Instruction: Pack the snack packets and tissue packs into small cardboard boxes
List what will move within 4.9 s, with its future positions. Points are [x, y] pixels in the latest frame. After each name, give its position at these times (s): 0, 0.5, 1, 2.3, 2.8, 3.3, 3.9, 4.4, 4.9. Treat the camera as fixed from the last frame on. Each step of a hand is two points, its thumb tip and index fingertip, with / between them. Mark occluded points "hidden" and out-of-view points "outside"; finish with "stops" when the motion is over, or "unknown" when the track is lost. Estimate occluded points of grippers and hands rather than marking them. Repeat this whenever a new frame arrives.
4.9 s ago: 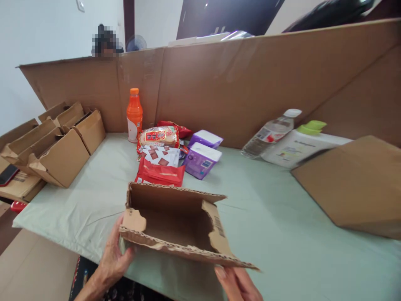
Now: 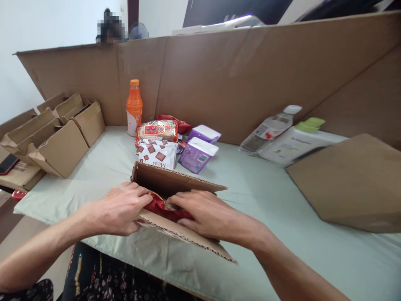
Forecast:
red snack packet: [163, 209] [159, 218] [168, 212] [168, 211] [160, 216] [168, 209] [169, 208] [169, 212] [164, 215]
white Super Meal packet: [157, 154] [157, 154] [157, 154] [281, 144] [157, 201] [162, 200] stops
white Super Meal packet: hidden hidden hidden [155, 155] [155, 155] [155, 155] [157, 156] [157, 171] [155, 196]
left hand: [139, 220]/[153, 205] [140, 237]/[155, 220] [141, 230]/[151, 226] [137, 230]/[153, 222] [137, 230]/[149, 219] [140, 239]/[149, 220] [142, 248]/[150, 220] [140, 235]/[150, 221] [140, 234]/[150, 224]
right hand: [182, 215]/[171, 212] [173, 216]/[169, 229] [182, 152]/[177, 152] [250, 176]/[237, 157] [169, 206]/[160, 210] [190, 145]/[181, 145] [163, 153]/[162, 147] unknown

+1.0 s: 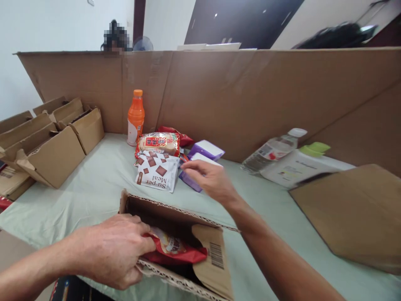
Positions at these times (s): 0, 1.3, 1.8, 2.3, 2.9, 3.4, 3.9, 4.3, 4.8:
cardboard box with clear tape: [175, 242] [177, 251] [176, 256] [175, 248] [175, 239] [177, 250] [176, 256] [176, 250] [173, 247]
red snack packet: [172, 247] [171, 245] [162, 252] [171, 242] [172, 239] [173, 245] [166, 249] [168, 251] [161, 247]
white Super Meal packet: [157, 171] [335, 195] [157, 226] [163, 226] stops
white Super Meal packet: hidden [157, 171] [157, 171] [157, 171] [157, 170] [157, 188] [156, 220] [155, 221] [163, 230]
left hand: [138, 268]/[150, 262] [133, 265]/[152, 254] [133, 265]/[147, 251] [137, 277]/[147, 252] [138, 289]/[149, 252] [137, 271]/[149, 253] [136, 270]/[149, 257] [137, 270]/[147, 254] [117, 245]/[131, 242]
right hand: [186, 170]/[180, 169] [278, 220]/[265, 197] [170, 233]/[159, 236] [199, 169]/[189, 167] [164, 168]/[162, 160] unknown

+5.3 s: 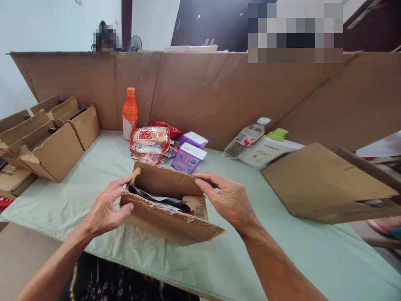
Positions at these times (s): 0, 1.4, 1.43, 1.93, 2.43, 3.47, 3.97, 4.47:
cardboard box with clear tape: [169, 207] [167, 206] [168, 205] [227, 220] [382, 281] hidden hidden hidden
left hand: [131, 204]/[135, 200] [127, 211]/[138, 190] [126, 211]/[137, 190] [186, 205]/[207, 182] [334, 219]/[363, 226] [232, 231]/[248, 222] [109, 178]/[112, 163] [52, 145]/[48, 131]
right hand: [196, 180]/[190, 177] [188, 236]/[186, 199] [187, 235]/[186, 198] [267, 252]/[272, 218] outside unknown

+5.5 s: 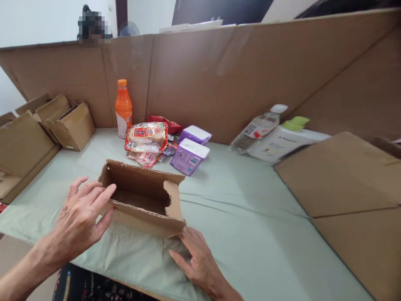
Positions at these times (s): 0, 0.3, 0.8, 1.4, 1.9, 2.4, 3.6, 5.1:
small plain cardboard box: [143, 199] [128, 186] [128, 208] [110, 239] [79, 298] [85, 285] [98, 234] [108, 215]
purple tissue pack: [189, 157] [189, 157] [188, 159] [208, 212] [205, 210] [185, 186] [124, 204] [125, 203]
purple tissue pack: [195, 136] [195, 136] [195, 136] [195, 136] [195, 136] [195, 136] [195, 136] [280, 150]
left hand: [109, 203]/[117, 189] [99, 210]/[112, 203] [92, 223]/[108, 223] [93, 228]/[107, 228] [91, 242]/[105, 241] [99, 239]/[111, 238] [98, 237]/[111, 237] [101, 229]/[114, 221]
right hand: [174, 248]/[168, 230] [195, 191]/[196, 177] [183, 161]/[196, 154] [203, 222]/[211, 196] [197, 209]/[196, 188] [184, 213]/[195, 160] [124, 211]/[119, 198] [279, 151]/[257, 144]

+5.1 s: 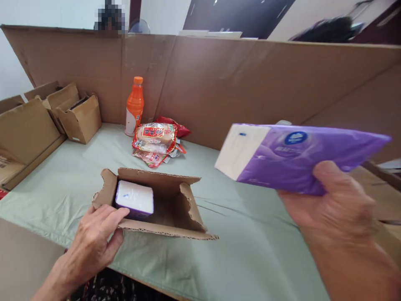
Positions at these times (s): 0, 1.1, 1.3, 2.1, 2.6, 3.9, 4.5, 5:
small plain cardboard box: [154, 205] [146, 218] [141, 218] [150, 215] [147, 213] [152, 210] [155, 208] [157, 207]
purple tissue pack: [298, 159] [163, 196] [167, 200] [169, 207] [160, 207] [166, 206] stops
left hand: [115, 221]/[130, 214] [113, 226]/[123, 229] [111, 225]/[122, 226] [113, 229]/[125, 229] [114, 228]/[126, 228] [115, 227]/[129, 224] [112, 222]/[123, 217] [126, 221]/[128, 196]
right hand: [298, 160]/[274, 152] [166, 203]/[159, 183] [166, 205]/[160, 179] [171, 210]/[161, 197] [144, 210]/[130, 190] [205, 204]/[187, 195] [199, 210]/[177, 203] [206, 226]/[190, 202]

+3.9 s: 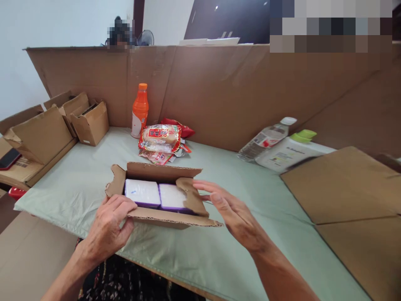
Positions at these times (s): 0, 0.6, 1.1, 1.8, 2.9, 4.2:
small plain cardboard box: [160, 199] [162, 197] [164, 196] [163, 198] [158, 194] [262, 185]
left hand: [127, 213]/[139, 211] [124, 208]/[134, 201] [136, 208]/[138, 185] [129, 195]/[128, 172] [128, 201]/[130, 186] [228, 173]/[224, 153]
right hand: [209, 194]/[192, 187] [203, 199]/[183, 195] [210, 213]/[195, 193] [190, 199]/[185, 183] [178, 213]/[170, 181] [278, 206]/[287, 190]

